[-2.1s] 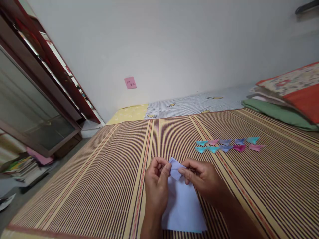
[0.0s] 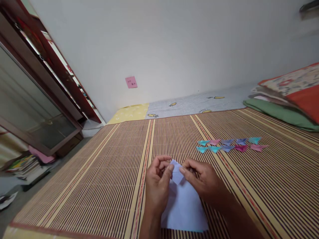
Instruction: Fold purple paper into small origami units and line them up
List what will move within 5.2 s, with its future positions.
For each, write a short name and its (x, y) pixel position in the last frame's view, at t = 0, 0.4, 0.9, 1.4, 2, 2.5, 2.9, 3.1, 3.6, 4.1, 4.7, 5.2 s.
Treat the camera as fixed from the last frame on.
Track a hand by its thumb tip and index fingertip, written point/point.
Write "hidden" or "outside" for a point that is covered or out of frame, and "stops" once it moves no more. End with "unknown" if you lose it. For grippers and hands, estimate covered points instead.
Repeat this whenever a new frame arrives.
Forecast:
small folded purple origami paper: (176, 171) (186, 181) (178, 171) (180, 173) (185, 169) (176, 161) (176, 160) (177, 161) (177, 161) (176, 162) (178, 163) (184, 165)
left hand: (173, 163)/(170, 160) (183, 171)/(180, 163) (177, 167)/(174, 162) (179, 166)/(179, 170) (185, 173)/(185, 166) (177, 167)/(180, 161) (174, 165)/(178, 161) (175, 164)/(178, 163) (175, 163)/(176, 169) (175, 163)/(172, 167) (177, 163)/(175, 169) (186, 167)/(179, 164)
right hand: (180, 169)/(186, 179) (181, 164)/(184, 173) (183, 168)/(183, 173) (182, 168)/(183, 173) (187, 163)/(187, 163) (182, 166)/(180, 165) (182, 163)/(182, 167) (182, 162)/(183, 168) (183, 161)/(184, 167) (182, 162)/(184, 168) (180, 162)/(180, 160) (187, 158)/(187, 165)

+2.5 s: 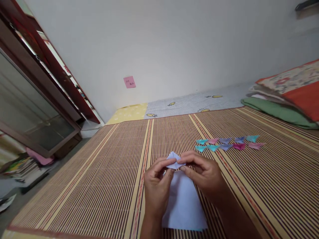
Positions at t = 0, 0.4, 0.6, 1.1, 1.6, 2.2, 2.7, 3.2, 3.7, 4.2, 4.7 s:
small folded purple origami paper: (174, 161) (175, 160) (175, 160) (175, 160) (175, 161) (177, 163) (182, 164) (180, 166) (175, 163) (173, 162) (172, 161)
left hand: (175, 167)/(178, 161) (172, 164)/(176, 161) (173, 163)/(177, 162) (173, 163)/(174, 168) (174, 162)/(170, 167) (176, 163)/(174, 168) (184, 166)/(177, 163) (180, 165)/(181, 169) (171, 162)/(173, 171) (169, 161)/(170, 169) (168, 161)/(169, 170)
right hand: (180, 165)/(178, 164) (180, 163)/(180, 167) (180, 161)/(181, 167) (181, 160)/(182, 166) (181, 161)/(182, 167) (179, 162)/(179, 160) (185, 157)/(185, 165) (183, 158)/(185, 166) (179, 164)/(181, 173) (182, 163)/(181, 171) (180, 163)/(179, 171)

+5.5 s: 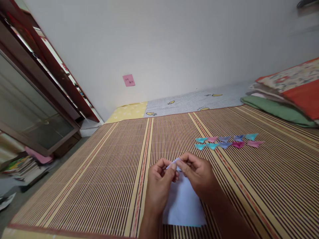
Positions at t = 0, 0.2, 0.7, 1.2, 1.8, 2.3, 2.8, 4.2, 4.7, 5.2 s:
small folded purple origami paper: (174, 163) (174, 163) (180, 171) (173, 165) (178, 170) (174, 165) (173, 161) stops
left hand: (179, 163)/(177, 170) (180, 164)/(177, 171) (177, 164)/(177, 173) (168, 159)/(170, 170) (179, 167)/(178, 177) (177, 165)/(176, 167) (170, 163)/(173, 157) (172, 164)/(170, 159) (170, 163)/(169, 159) (169, 162)/(168, 153)
right hand: (176, 160)/(177, 169) (177, 159)/(179, 168) (179, 159)/(184, 174) (175, 167)/(183, 179) (179, 162)/(184, 174) (179, 158)/(180, 170) (179, 161)/(178, 158) (181, 163)/(175, 163) (180, 163)/(176, 163) (179, 161)/(175, 154)

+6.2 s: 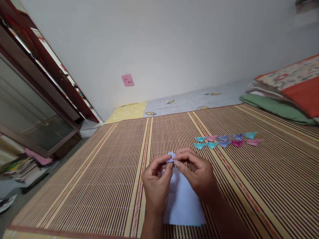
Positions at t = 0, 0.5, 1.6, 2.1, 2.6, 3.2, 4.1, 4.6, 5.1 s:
small folded purple origami paper: (171, 157) (171, 158) (172, 160) (171, 160) (171, 160) (171, 160) (172, 160) (178, 167) (179, 168)
left hand: (171, 163)/(171, 157) (168, 160)/(170, 155) (171, 160)/(171, 158) (170, 159)/(166, 156) (168, 159)/(162, 156) (169, 159)/(164, 156) (172, 165)/(174, 164) (175, 171)/(185, 170) (179, 171)/(181, 173)
right hand: (176, 161)/(175, 163) (175, 159)/(172, 159) (174, 160)/(175, 161) (174, 160)/(177, 160) (175, 159)/(178, 166) (174, 161)/(175, 166) (179, 160)/(178, 158) (182, 170)/(180, 167) (184, 171)/(180, 163)

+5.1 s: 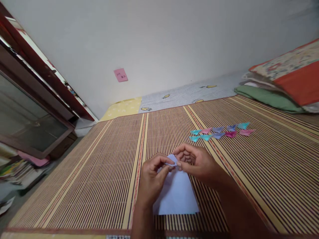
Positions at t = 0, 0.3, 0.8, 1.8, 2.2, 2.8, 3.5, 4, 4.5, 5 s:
small folded purple origami paper: (172, 161) (171, 160) (170, 157) (169, 157) (170, 157) (173, 161) (172, 158) (169, 162) (171, 163) (162, 160)
left hand: (173, 165)/(175, 166) (174, 162)/(173, 164) (173, 159)/(170, 159) (170, 154)/(172, 162) (168, 155)/(173, 163) (171, 156)/(173, 167) (166, 151)/(173, 159) (167, 154)/(175, 164) (172, 156)/(177, 162) (164, 155)/(167, 161)
right hand: (177, 164)/(173, 157) (176, 162)/(171, 151) (173, 158)/(174, 162) (171, 159)/(176, 163) (172, 158)/(176, 163) (170, 158)/(173, 162) (176, 154)/(179, 159) (174, 158)/(176, 163) (171, 156)/(171, 159) (165, 164)/(163, 166)

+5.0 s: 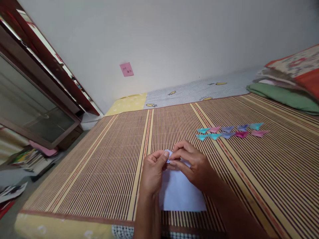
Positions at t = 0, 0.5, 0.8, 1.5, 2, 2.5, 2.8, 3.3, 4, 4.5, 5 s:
small folded purple origami paper: (169, 156) (170, 155) (171, 154) (172, 154) (173, 153) (176, 153) (175, 153) (176, 152) (176, 154) (176, 154) (176, 151)
left hand: (171, 151)/(174, 158) (171, 152)/(177, 156) (177, 156)/(180, 154) (175, 153)/(180, 152) (175, 152)/(178, 152) (177, 153)/(181, 153) (177, 152)/(181, 153) (177, 151)/(178, 155) (177, 151)/(176, 159) (176, 150)/(174, 153) (173, 149)/(173, 153)
right hand: (172, 161)/(170, 162) (176, 154)/(176, 158) (177, 153)/(177, 157) (177, 154)/(178, 157) (177, 151)/(179, 150) (179, 153)/(178, 156) (179, 153)/(178, 156) (180, 153)/(180, 156) (178, 154)/(180, 160) (178, 153)/(177, 157) (176, 154)/(175, 152)

